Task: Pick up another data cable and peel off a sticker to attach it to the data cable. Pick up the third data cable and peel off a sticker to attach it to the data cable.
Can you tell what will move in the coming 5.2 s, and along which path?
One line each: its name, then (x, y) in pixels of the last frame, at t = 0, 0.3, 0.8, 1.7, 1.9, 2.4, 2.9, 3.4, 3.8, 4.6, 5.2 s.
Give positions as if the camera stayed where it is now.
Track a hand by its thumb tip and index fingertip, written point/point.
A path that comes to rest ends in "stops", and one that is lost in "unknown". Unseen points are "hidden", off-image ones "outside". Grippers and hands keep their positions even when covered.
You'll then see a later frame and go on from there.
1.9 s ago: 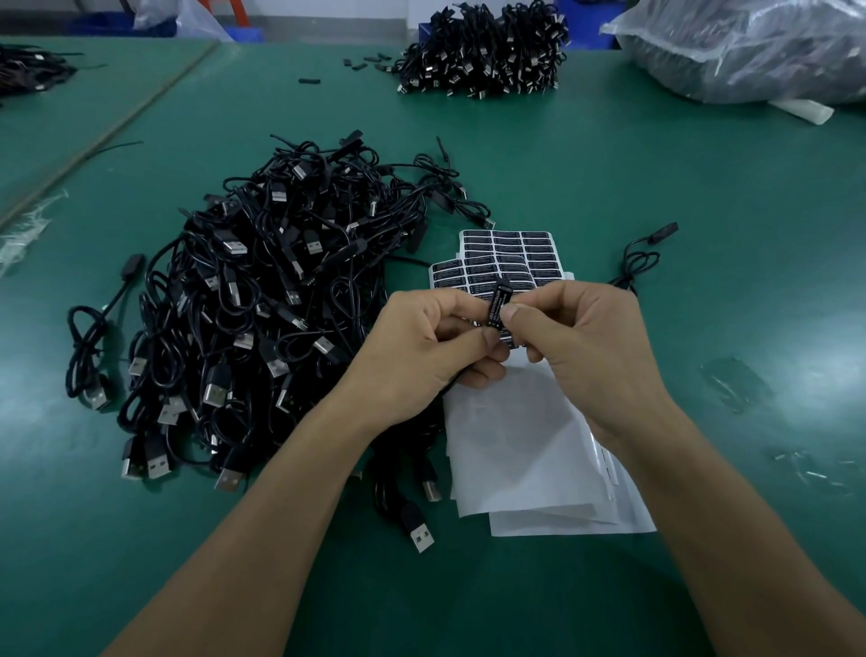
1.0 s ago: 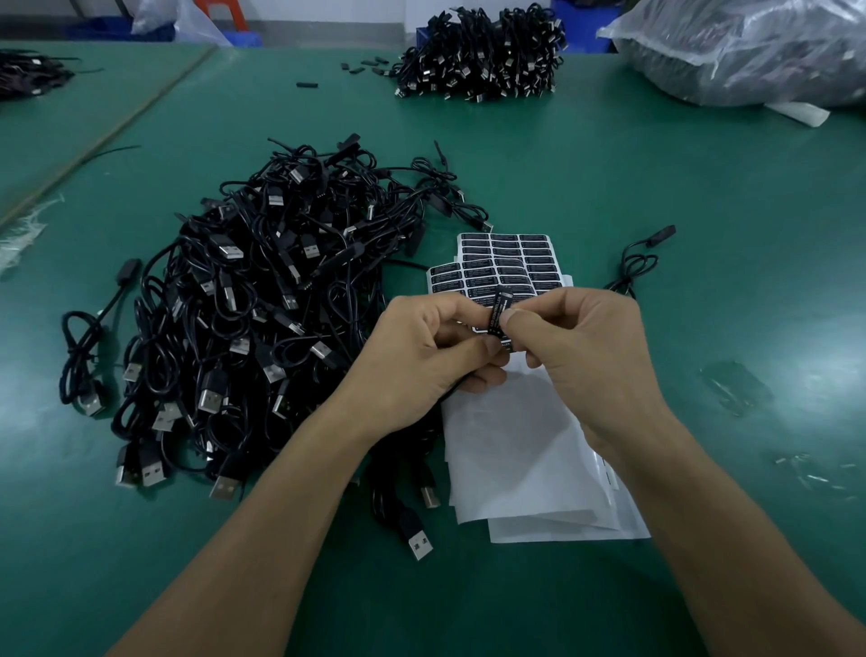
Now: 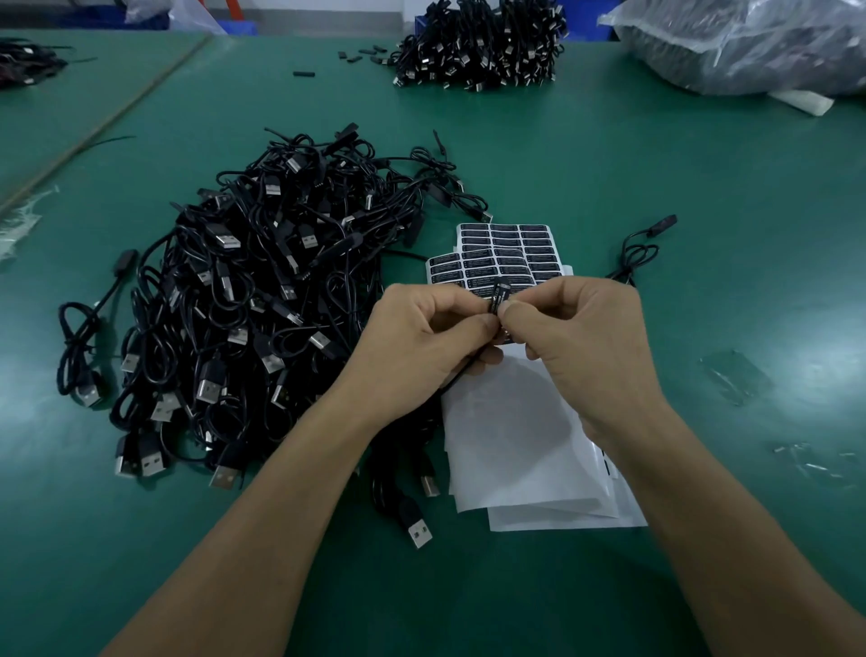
black bundled USB cable: (471, 358) (468, 361) (465, 374) (418, 317) (515, 271) (630, 261) (631, 254) stops
black bundled USB cable: hidden hidden hidden hidden hidden hidden hidden hidden (397, 115) (447, 361) (418, 346)
small black label sticker: (498, 298) (497, 295) (448, 272) (342, 221) hidden hidden hidden hidden hidden hidden hidden
left hand: (488, 322)/(503, 328) (482, 322)/(497, 329) (496, 324)/(493, 343) (289, 175)/(369, 214) (286, 194)/(359, 212) (398, 271)/(415, 279) (399, 333)/(401, 304) (422, 332)/(412, 347) (438, 342)/(433, 336) (442, 250)/(462, 276) (444, 260)/(457, 276)
right hand: (501, 308)/(501, 312) (491, 308)/(506, 304) (491, 287)/(488, 300) (422, 364)/(424, 375) (537, 261)/(532, 261) (662, 240)/(666, 269) (494, 268)/(480, 262) (336, 259)/(371, 279) (387, 168)/(388, 166) (451, 352)/(452, 370) (441, 330)/(445, 355)

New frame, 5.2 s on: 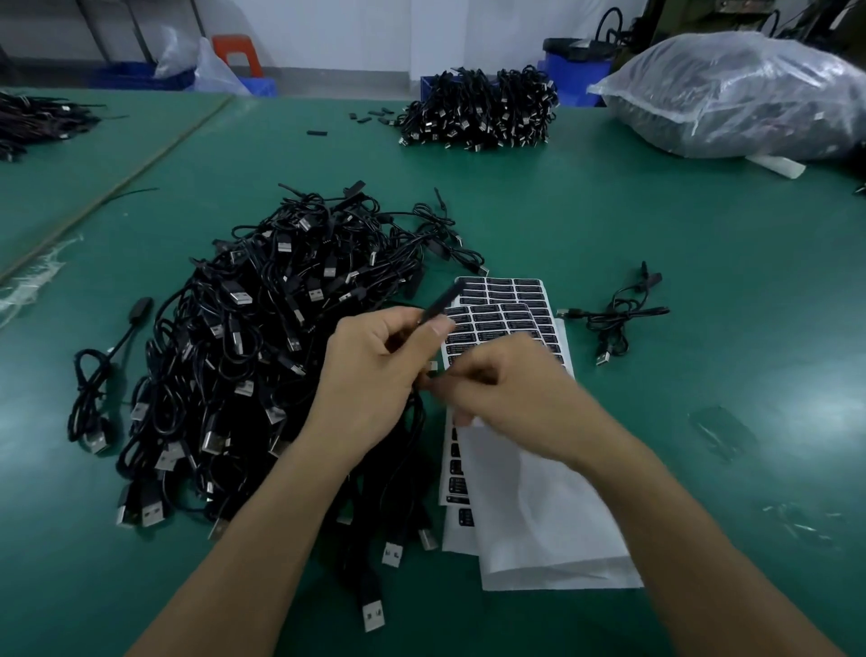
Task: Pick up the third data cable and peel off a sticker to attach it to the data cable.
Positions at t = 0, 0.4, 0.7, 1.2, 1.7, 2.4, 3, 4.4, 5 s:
black bundled USB cable: (415, 400) (457, 311) (456, 309) (467, 328) (465, 332) (450, 329) (408, 312) (429, 318) (454, 321)
white sheet of black stickers: (521, 454) (525, 434) (530, 423) (500, 426) (493, 423) (487, 434) (491, 438) (497, 444) (497, 444)
small black label sticker: hidden hidden (543, 390) (543, 390) (519, 380) (484, 366) (467, 360) (490, 343) (500, 324)
left hand: (441, 319)/(453, 333) (435, 299)/(449, 344) (433, 302)/(466, 330) (512, 390)/(462, 368) (513, 398)/(453, 374) (490, 381)/(436, 367) (453, 348)/(405, 351) (478, 370)/(432, 354) (436, 332)/(463, 365)
right hand: (438, 384)/(441, 408) (507, 389)/(558, 341) (520, 384)/(559, 362) (498, 353)/(524, 402) (518, 375)/(513, 386) (498, 368)/(480, 385) (514, 393)/(532, 391) (496, 351)/(491, 355) (504, 330)/(498, 346)

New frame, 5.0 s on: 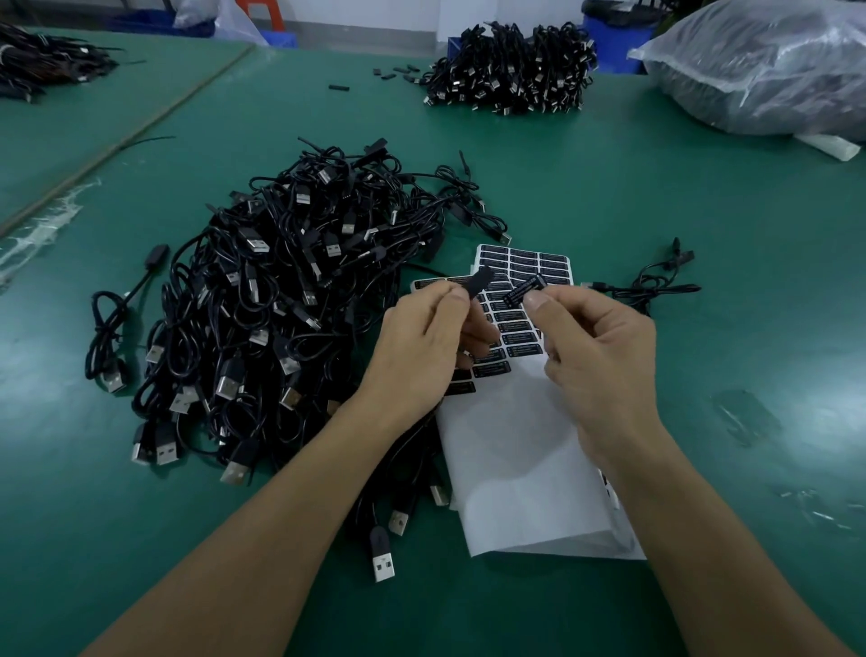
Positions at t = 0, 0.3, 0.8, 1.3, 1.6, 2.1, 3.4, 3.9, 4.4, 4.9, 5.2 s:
black bundled USB cable: (475, 283) (496, 305) (462, 390) (463, 389) (461, 389) (463, 389) (471, 391) (473, 390) (476, 391) stops
small black label sticker: (522, 290) (511, 294) (513, 299) (511, 304) stops
left hand: (454, 294)/(481, 329) (483, 300)/(500, 335) (503, 332)/(510, 309) (504, 338)/(507, 315) (502, 336)/(508, 319) stops
right hand: (527, 295)/(520, 310) (513, 302)/(508, 301) (522, 299)/(516, 306) (515, 304)/(512, 311) (514, 306)/(507, 316) (513, 306)/(505, 319) (511, 308)/(507, 323) (514, 309)/(509, 325) stops

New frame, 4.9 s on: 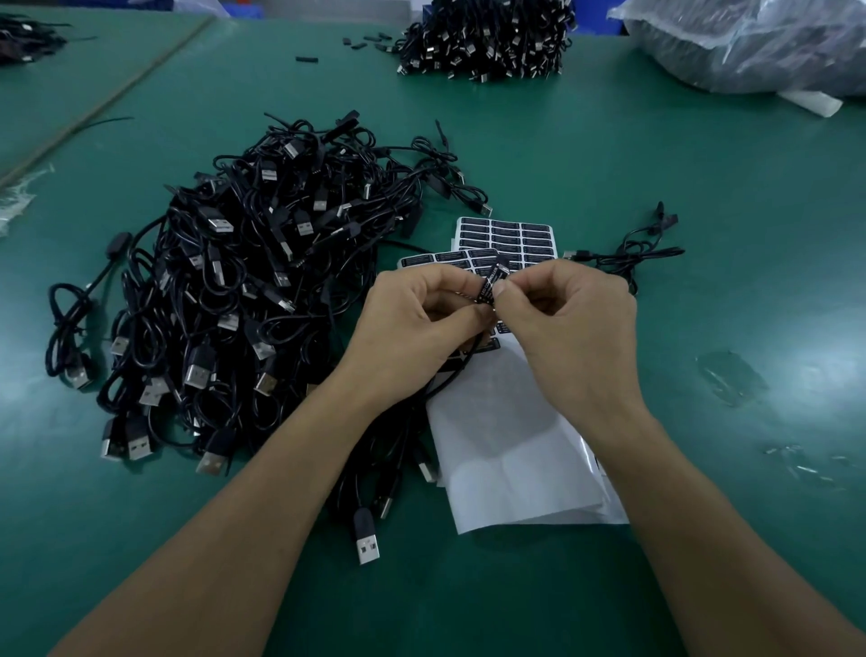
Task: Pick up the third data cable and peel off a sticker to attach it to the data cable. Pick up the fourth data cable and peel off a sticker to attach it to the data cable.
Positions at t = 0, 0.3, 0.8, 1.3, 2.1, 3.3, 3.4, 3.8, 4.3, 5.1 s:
black bundled USB cable: (463, 363) (463, 363) (463, 363) (462, 363) (464, 364) (439, 316) (451, 350) (644, 233) (645, 245) (645, 245)
small black label sticker: (492, 280) (493, 279) (494, 279) (493, 281) (494, 273) (388, 239) (378, 236) (709, 129) hidden hidden
left hand: (490, 313)/(490, 295) (490, 311)/(491, 293) (488, 312)/(492, 292) (490, 312)/(492, 294) (478, 301)/(490, 300) (384, 205)/(385, 228) (347, 186)/(370, 226) (335, 218)/(372, 243) (402, 295)/(371, 252) (387, 234)/(371, 238)
right hand: (492, 280)/(492, 293) (496, 281)/(494, 295) (495, 277)/(494, 295) (494, 281)/(493, 297) (488, 276)/(535, 273) (424, 342)/(426, 350) (453, 318)/(446, 324) (660, 213)/(644, 237) (492, 289)/(498, 258) (475, 337)/(497, 285)

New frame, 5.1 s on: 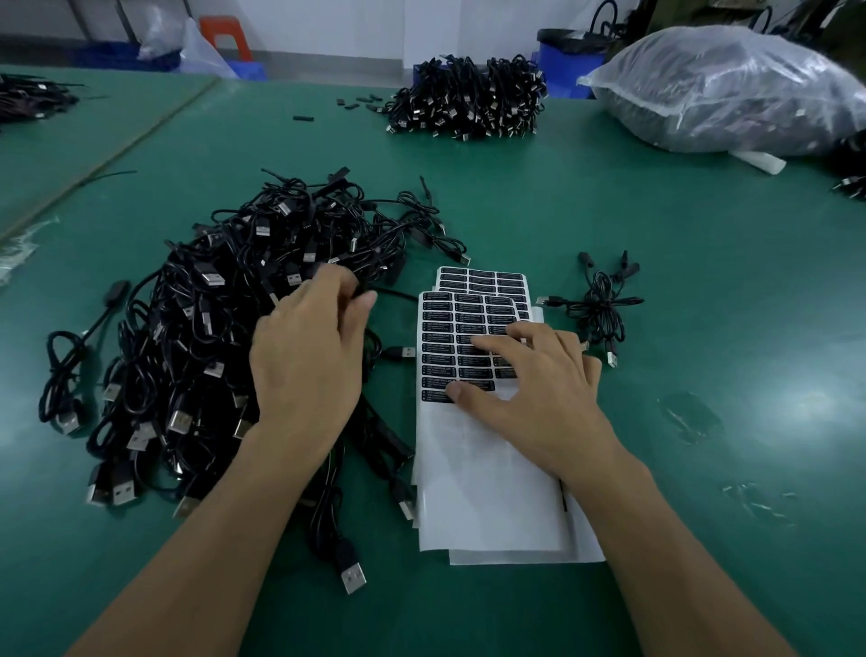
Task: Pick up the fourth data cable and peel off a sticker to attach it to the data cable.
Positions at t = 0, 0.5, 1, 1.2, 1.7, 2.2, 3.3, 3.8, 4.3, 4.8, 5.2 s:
black bundled USB cable: hidden (358, 220) (363, 181) (529, 291) (467, 334) (450, 315) (451, 332) (448, 331) (447, 330) (443, 328) (400, 303)
small black label sticker: (465, 384) (465, 384) (465, 384) (465, 384) (465, 384) (465, 384) (466, 386) hidden hidden hidden (458, 360)
left hand: (370, 288)/(355, 290) (348, 231)/(355, 224) (346, 182)/(351, 183) (485, 255)/(491, 257) (456, 332)/(440, 347) (437, 328)/(436, 363) (501, 395)/(450, 364) (491, 386)/(440, 363) (489, 385)/(438, 366) (470, 373)/(439, 365) (435, 351)/(399, 349)
right hand: (452, 381)/(473, 331) (451, 371)/(468, 328) (441, 380)/(454, 327) (444, 378)/(456, 323) (487, 329)/(489, 319) (535, 322)/(528, 311) (494, 366)/(504, 337) (488, 362)/(500, 335) (486, 361)/(494, 337) (487, 365)/(490, 343) (502, 368)/(523, 347)

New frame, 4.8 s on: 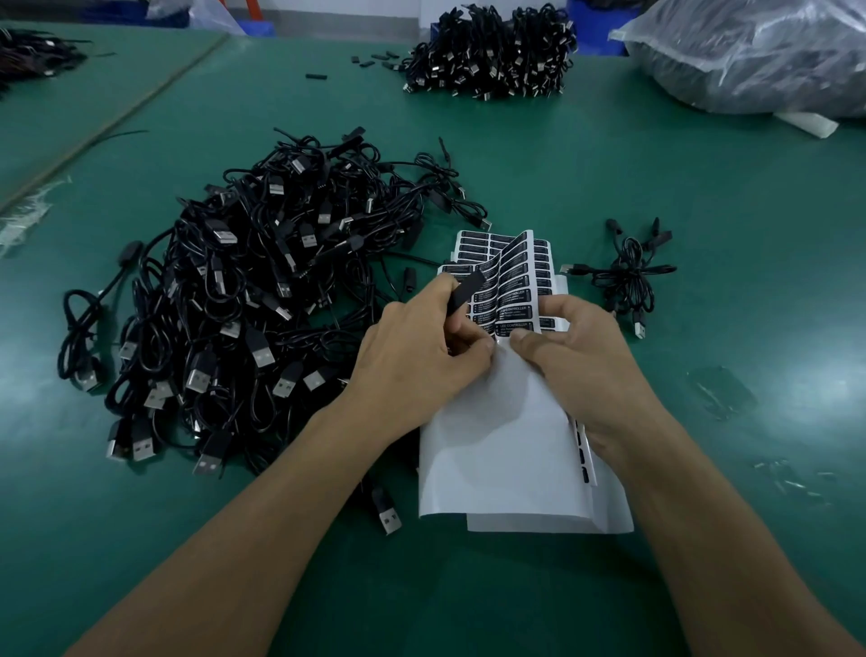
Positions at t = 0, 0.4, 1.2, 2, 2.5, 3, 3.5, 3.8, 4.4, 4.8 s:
black bundled USB cable: (464, 291) (419, 264) (422, 265) (490, 299) (482, 304) (480, 306) stops
small black label sticker: hidden (479, 325) (481, 326) (500, 289) (494, 293) (488, 294) stops
left hand: (491, 340)/(459, 329) (454, 316)/(417, 312) (474, 304)/(427, 308) (477, 309)/(490, 294) (484, 324)/(497, 288) (491, 324)/(491, 291) (481, 329)/(480, 298) stops
right hand: (508, 332)/(512, 310) (524, 336)/(547, 314) (487, 328)/(484, 340) (500, 298)/(496, 305) (500, 301)/(494, 306) (492, 300)/(487, 305) (493, 298)/(486, 303) (494, 299)/(490, 306) (490, 298)/(489, 316) (489, 296)/(486, 312)

